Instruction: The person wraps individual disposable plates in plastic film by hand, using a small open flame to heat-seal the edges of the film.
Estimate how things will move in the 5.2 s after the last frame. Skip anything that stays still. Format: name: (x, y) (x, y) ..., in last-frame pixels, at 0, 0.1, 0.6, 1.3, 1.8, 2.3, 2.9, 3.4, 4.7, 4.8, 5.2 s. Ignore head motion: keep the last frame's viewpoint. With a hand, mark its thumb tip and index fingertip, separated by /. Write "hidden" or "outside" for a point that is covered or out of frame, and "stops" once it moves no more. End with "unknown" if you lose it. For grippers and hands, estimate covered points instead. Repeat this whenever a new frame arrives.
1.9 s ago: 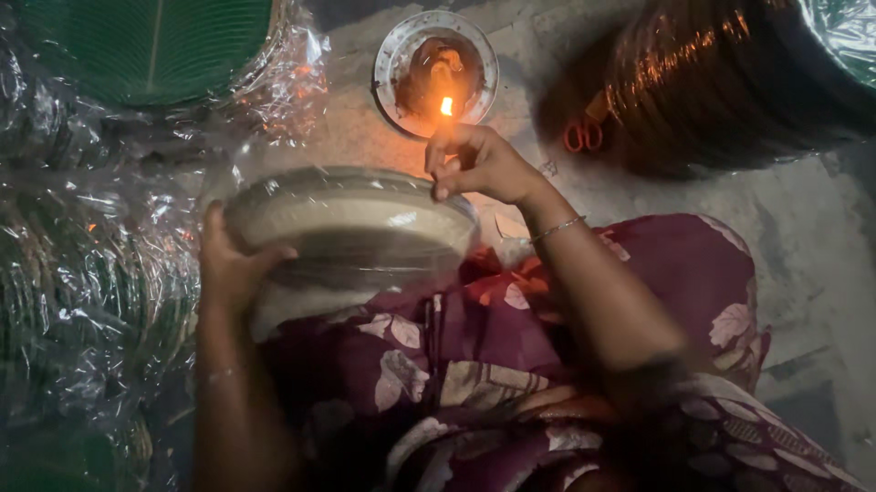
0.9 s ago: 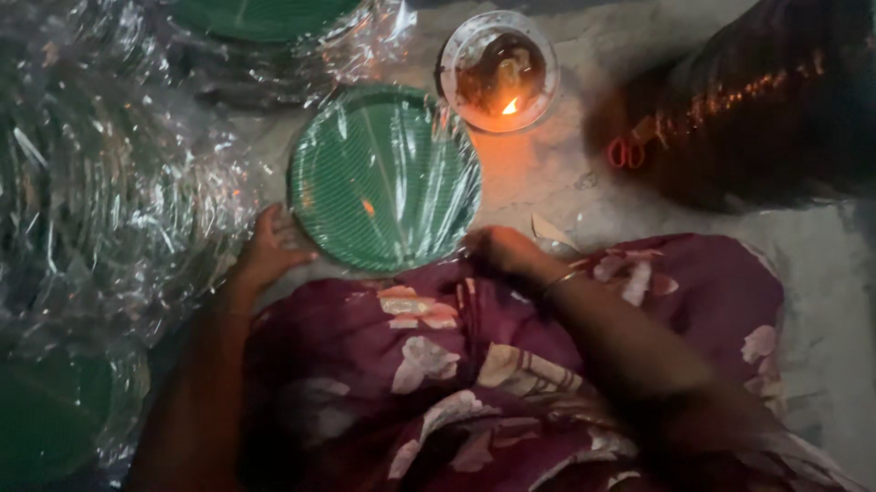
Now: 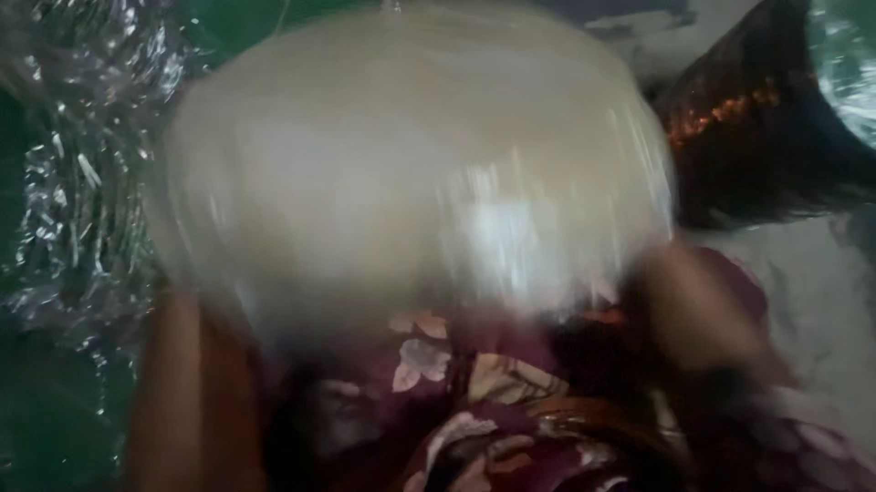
film-wrapped green plate pack with beige underside: (411, 164) (342, 36) (415, 197) (394, 214) (426, 243) (439, 215) (410, 170) outside outside stops
film-wrapped green plate pack with beige underside: (246, 21) (246, 21) (246, 21) (246, 21) (246, 21) (246, 21) (246, 21) (246, 21) outside (287, 10) (320, 62)
left hand: (217, 125)/(220, 120) (217, 120)/(228, 117) (319, 162)/(315, 158) (299, 151)/(296, 147) (414, 143)/(410, 137) (388, 213)/(381, 184) (385, 189)/(335, 120) (457, 202)/(445, 140) outside (203, 7)/(213, 0) (363, 195)/(354, 167)
right hand: (534, 98)/(522, 103) (509, 121)/(502, 126) (497, 131)/(496, 128) (479, 163)/(480, 146) (440, 172)/(437, 169) (509, 133)/(510, 145) (505, 188)/(492, 143) outside (491, 188)/(486, 166) (471, 175)/(467, 150) (415, 110)/(413, 106)

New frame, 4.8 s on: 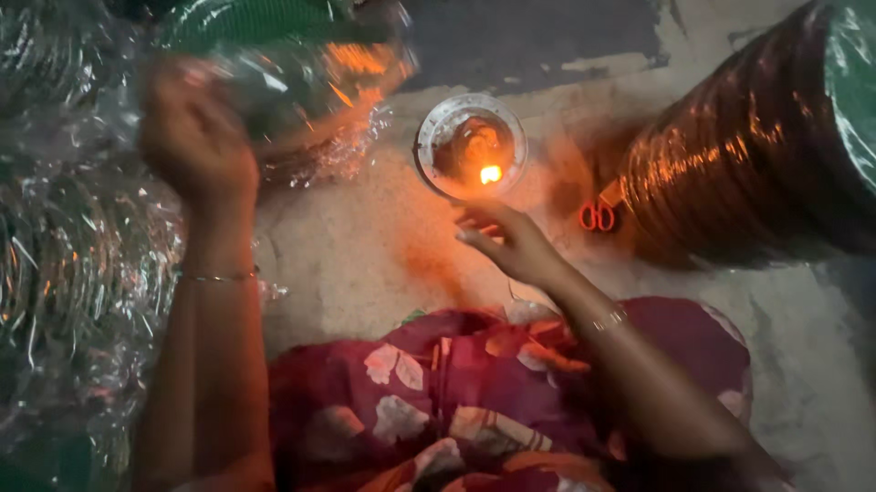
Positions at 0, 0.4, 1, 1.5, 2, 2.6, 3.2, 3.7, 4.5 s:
film-wrapped green plate pack with beige underside: (281, 93) (317, 137) (368, 247) (335, 321) (355, 254) (354, 259) (367, 260) (297, 146) (439, 265)
left hand: (198, 92)/(209, 84) (353, 262)/(344, 236) (324, 252)/(298, 216) (135, 203)/(160, 207) (280, 370)/(286, 372) (301, 325)/(296, 343) (303, 318)/(305, 310) (200, 186)/(209, 181) (363, 191)/(359, 185)
right hand: (461, 238)/(458, 212) (407, 170)/(405, 164) (421, 286)/(454, 221) (469, 203)/(464, 189) (464, 347)/(450, 339) (410, 313)/(430, 320) (489, 274)/(482, 270) (485, 156)/(480, 168) (494, 193)/(497, 189)

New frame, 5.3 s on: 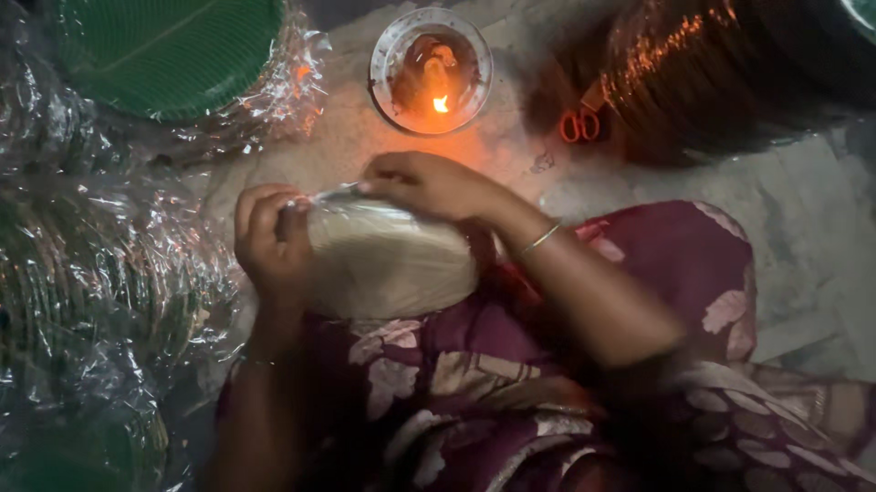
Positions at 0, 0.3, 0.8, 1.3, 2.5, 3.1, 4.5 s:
film-wrapped green plate pack with beige underside: (383, 257) (374, 268) (395, 228) (353, 232) (344, 247) (286, 188) (376, 265)
left hand: (299, 199)/(296, 199) (237, 203)/(266, 195) (340, 246)/(328, 226) (287, 223)/(267, 207) (253, 319)/(247, 327) (172, 206)/(159, 185) (345, 182)/(342, 179)
right hand: (362, 196)/(360, 194) (341, 216)/(341, 203) (463, 132)/(464, 138) (438, 159)/(440, 156) (500, 241)/(497, 226) (448, 143)/(441, 151) (378, 198)/(370, 192)

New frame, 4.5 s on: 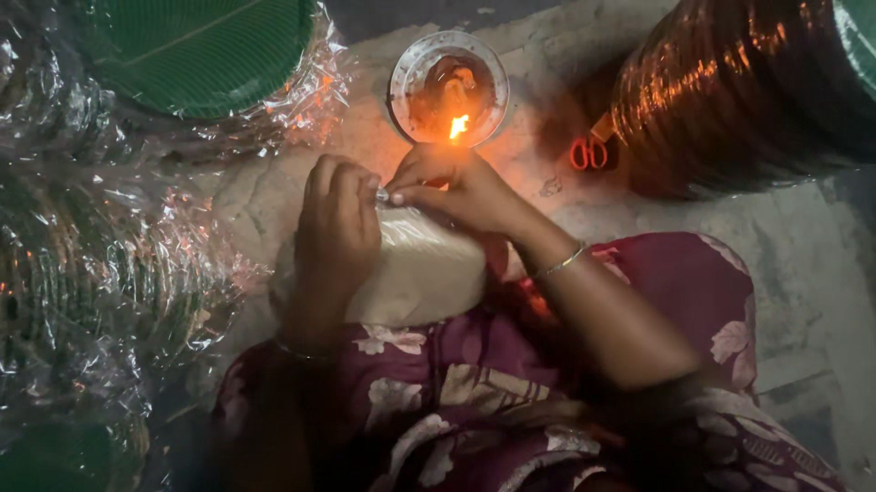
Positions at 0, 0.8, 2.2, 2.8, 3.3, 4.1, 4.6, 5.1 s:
film-wrapped green plate pack with beige underside: (404, 267) (416, 220) outside stops
film-wrapped green plate pack with beige underside: (194, 46) (194, 46) (194, 46) (212, 51) (196, 36) (211, 82) (350, 249) (335, 353)
left hand: (370, 183)/(367, 180) (341, 217)/(328, 215) (398, 202)/(360, 155) (337, 118)/(304, 69) (263, 73)/(258, 52) (298, 197)/(299, 188) (418, 343)/(374, 271) (290, 323)/(291, 291)
right hand: (400, 201)/(392, 195) (482, 145)/(480, 146) (633, 94)/(632, 54) (465, 224)/(449, 209) (466, 226)/(455, 212) (453, 243)/(441, 202) (474, 212)/(489, 170) (430, 333)/(470, 242)

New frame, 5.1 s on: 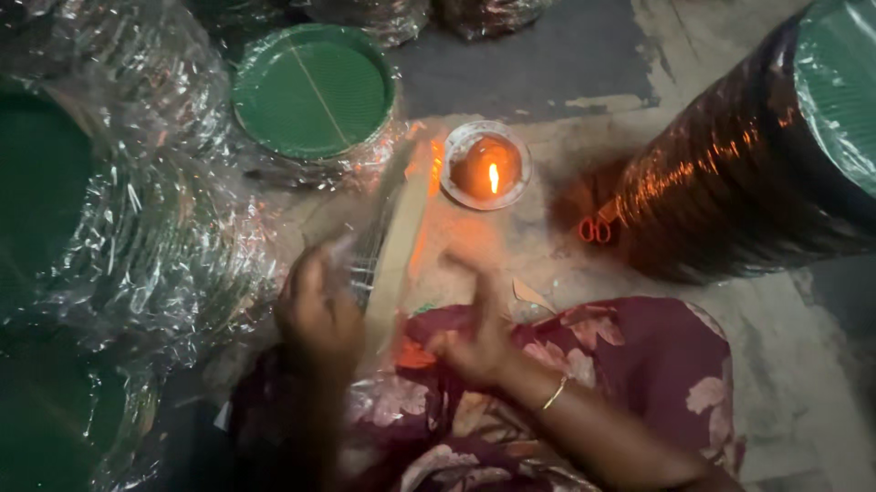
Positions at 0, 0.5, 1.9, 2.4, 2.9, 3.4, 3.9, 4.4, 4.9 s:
film-wrapped green plate pack with beige underside: (390, 253) (385, 251) (389, 245) (457, 292) (415, 249) (440, 253) (434, 251) (415, 271) (432, 264)
left hand: (341, 269)/(343, 253) (233, 167)/(247, 163) (325, 290)/(327, 291) (251, 190)/(248, 182) (330, 177)/(332, 177) (391, 192)/(387, 190) (365, 193)/(366, 195) (343, 201)/(353, 204) (375, 267)/(366, 252)
right hand: (434, 328)/(479, 256) (496, 214)/(493, 212) (460, 288)/(462, 301) (536, 166)/(532, 168) (482, 194)/(485, 187) (496, 209)/(509, 208) (466, 250)/(464, 237) (426, 225)/(429, 219) (498, 212)/(495, 217)

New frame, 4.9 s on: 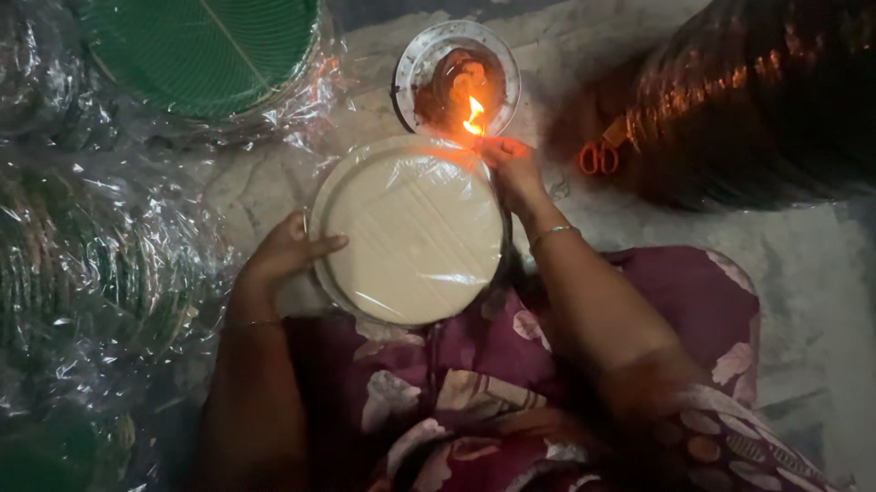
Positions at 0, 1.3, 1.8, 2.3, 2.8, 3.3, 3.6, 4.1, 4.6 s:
film-wrapped green plate pack with beige underside: (408, 231) (357, 214) (400, 209) (408, 236) (411, 220) (409, 261) (412, 251) (420, 225) (385, 226)
left hand: (342, 238)/(330, 215) (316, 309)/(317, 303) (169, 190)/(167, 184) (293, 184)/(288, 184) (308, 184)/(305, 181) (373, 196)/(369, 189) (341, 170)/(337, 158) (363, 228)/(351, 205) (314, 195)/(290, 168)
right hand: (481, 142)/(478, 147) (460, 270)/(463, 273) (500, 125)/(495, 131) (473, 151)/(476, 150) (488, 132)/(498, 122) (426, 209)/(414, 188) (421, 188)/(422, 181) (487, 137)/(486, 140) (466, 181)/(464, 169)

